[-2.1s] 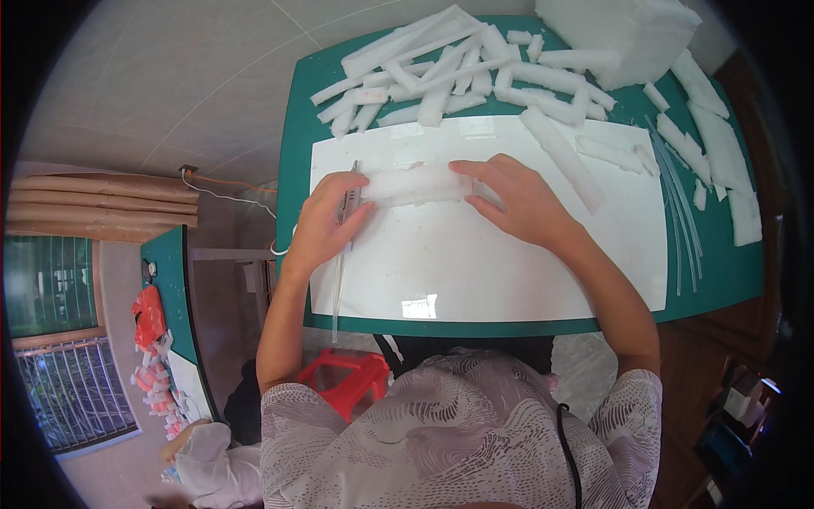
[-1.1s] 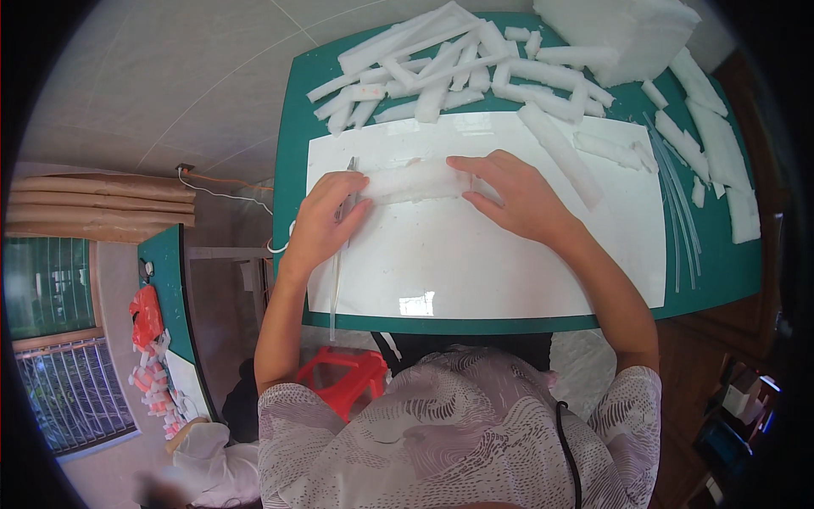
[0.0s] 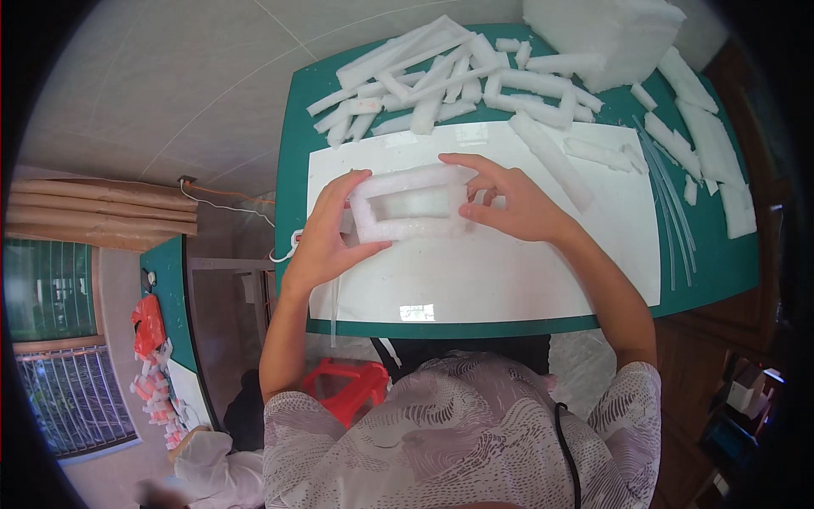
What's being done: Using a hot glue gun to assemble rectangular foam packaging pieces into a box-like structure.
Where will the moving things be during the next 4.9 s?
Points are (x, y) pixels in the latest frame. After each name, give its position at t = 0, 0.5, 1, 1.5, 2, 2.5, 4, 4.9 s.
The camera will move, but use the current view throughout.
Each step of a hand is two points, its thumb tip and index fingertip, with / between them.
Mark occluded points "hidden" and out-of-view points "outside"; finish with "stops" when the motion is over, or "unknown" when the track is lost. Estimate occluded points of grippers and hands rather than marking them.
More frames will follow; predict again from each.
rectangular white foam frame: (410, 204) (410, 200) (409, 199) (408, 201) (394, 181) (412, 31) (403, 46) (403, 46)
white hot glue gun: (345, 221) (345, 221) (345, 221) (345, 221) (345, 221) (345, 221) (337, 213) (376, 204)
long white foam strip: (551, 160) (551, 160) (551, 160) (551, 160) (551, 160) (551, 160) (487, 178) (480, 180)
left hand: (385, 245)/(368, 173) (387, 247)/(366, 167) (387, 244)/(367, 169) (384, 244)/(366, 174) (372, 228)/(349, 159) (393, 61)/(342, 14) (313, 238)/(318, 208) (372, 226)/(369, 215)
right hand: (465, 218)/(445, 159) (461, 245)/(446, 147) (462, 241)/(443, 157) (462, 242)/(443, 160) (458, 235)/(446, 145) (461, 208)/(443, 168) (487, 189)/(479, 162) (484, 197)/(469, 168)

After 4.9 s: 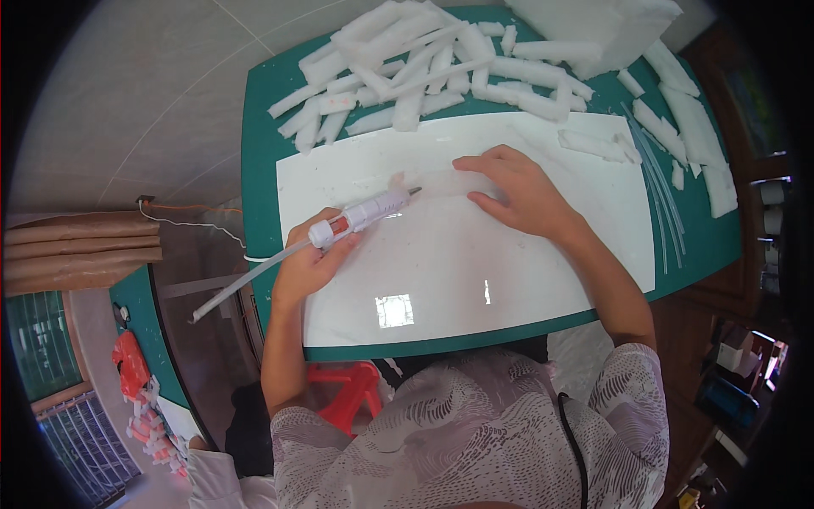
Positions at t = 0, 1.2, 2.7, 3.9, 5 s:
left hand: (355, 239)/(350, 226) (358, 241)/(351, 224) (334, 242)/(342, 208) (338, 236)/(339, 206) (353, 243)/(345, 234)

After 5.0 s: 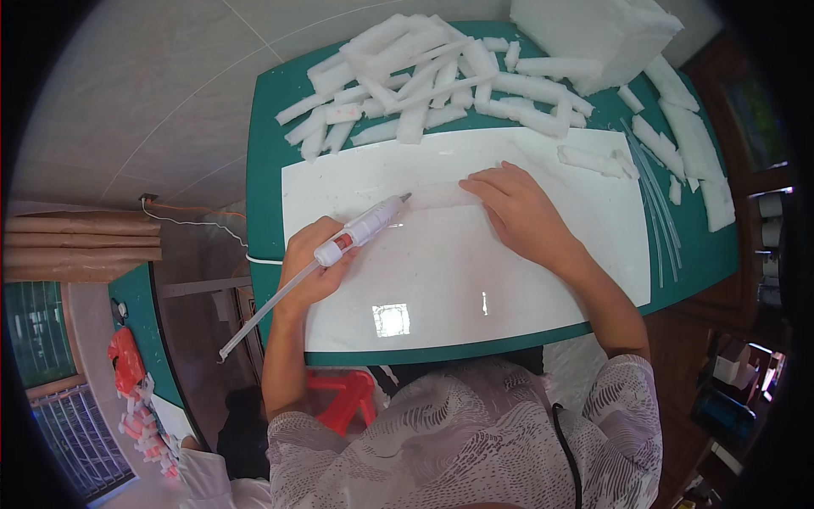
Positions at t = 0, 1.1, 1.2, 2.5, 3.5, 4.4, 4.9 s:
white hot glue gun: (360, 232) (341, 216) (341, 218) (377, 272) stops
short white foam block: (341, 113) (341, 113) (341, 113) (349, 101) (404, 195) stops
left hand: (353, 251)/(345, 242) (337, 231)/(326, 212) (338, 233)/(328, 213) (339, 135)/(339, 106) (401, 203)/(410, 176) stops

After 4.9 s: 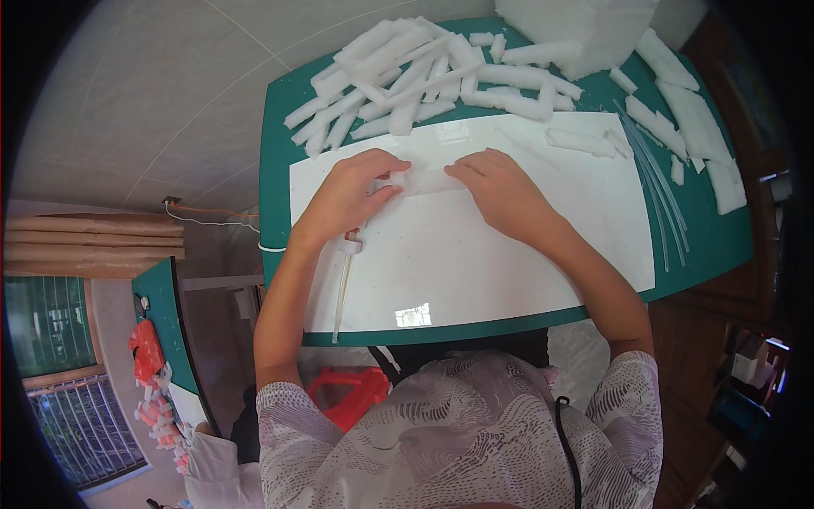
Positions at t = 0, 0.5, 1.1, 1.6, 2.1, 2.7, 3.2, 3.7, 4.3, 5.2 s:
long white foam strip: (453, 179) (453, 179) (453, 167) (453, 168) (454, 180) (464, 177) (462, 173) (436, 136) (419, 139) (441, 174)
short white foam block: (396, 178) hidden hidden (381, 161) (398, 177) (398, 179) (398, 178) (412, 188) (435, 183) (477, 156)
right hand: (478, 186)/(454, 172) (479, 187)/(455, 172) (481, 181)/(454, 161) (476, 180)/(453, 161) (475, 194)/(455, 179) (450, 216)/(430, 187) (455, 210)/(431, 190) (433, 220)/(421, 170) (442, 195)/(434, 183) (491, 171)/(472, 153)

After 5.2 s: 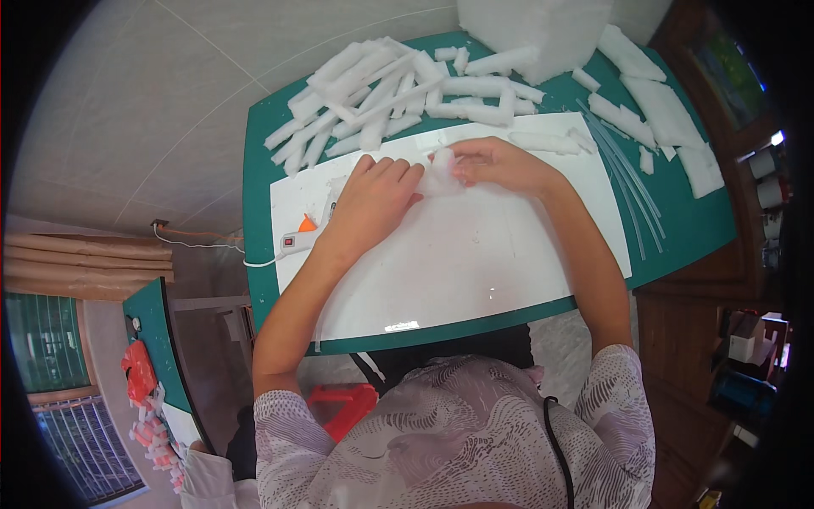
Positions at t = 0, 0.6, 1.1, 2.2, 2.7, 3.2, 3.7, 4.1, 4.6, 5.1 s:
long white foam strip: (410, 185) (406, 182) (408, 181) (424, 180) (435, 182) (427, 183) stops
short white foam block: (443, 165) (436, 162) (463, 147) (481, 158) stops
short white foam block: (346, 129) (346, 129) (346, 129) (346, 129) (346, 129) (347, 125) (330, 133) (363, 176) (361, 188) (362, 185)
left hand: (416, 201)/(416, 179) (416, 194)/(413, 176) (416, 198)/(416, 176) (448, 194)/(441, 179) (428, 183)/(426, 163) (346, 140)/(350, 122) (324, 142)/(334, 118) (360, 189)/(366, 165) (361, 203)/(365, 180) (362, 203)/(367, 178)
right hand: (457, 178)/(439, 163) (442, 183)/(428, 148) (459, 170)/(457, 144) (480, 176)/(482, 154) (485, 179)/(478, 156) stops

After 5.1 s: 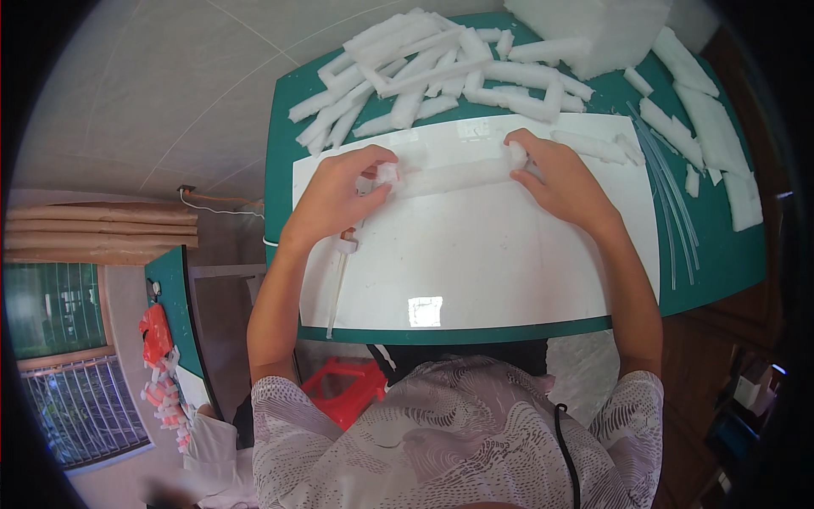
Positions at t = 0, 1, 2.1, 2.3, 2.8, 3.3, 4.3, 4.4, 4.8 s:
white hot glue gun: (347, 238) (347, 238) (347, 238) (347, 238) (347, 238) (347, 238) (347, 238) (347, 238) (354, 205)
short white foam block: (387, 174) (392, 200) (392, 184) (394, 184) (398, 188) (392, 188) (390, 193) stops
left hand: (387, 191)/(393, 164) (392, 208)/(395, 186) (394, 197)/(392, 176) (396, 198)/(394, 176) (399, 199)/(396, 178) (396, 199)/(394, 179) (399, 212)/(399, 164) (396, 216)/(398, 165) (352, 216)/(359, 173)
right hand: (518, 172)/(514, 146) (518, 172)/(514, 145) (517, 171)/(511, 142) (519, 170)/(511, 144) (519, 171)/(509, 144) (512, 174)/(504, 148) (517, 184)/(499, 117) stops

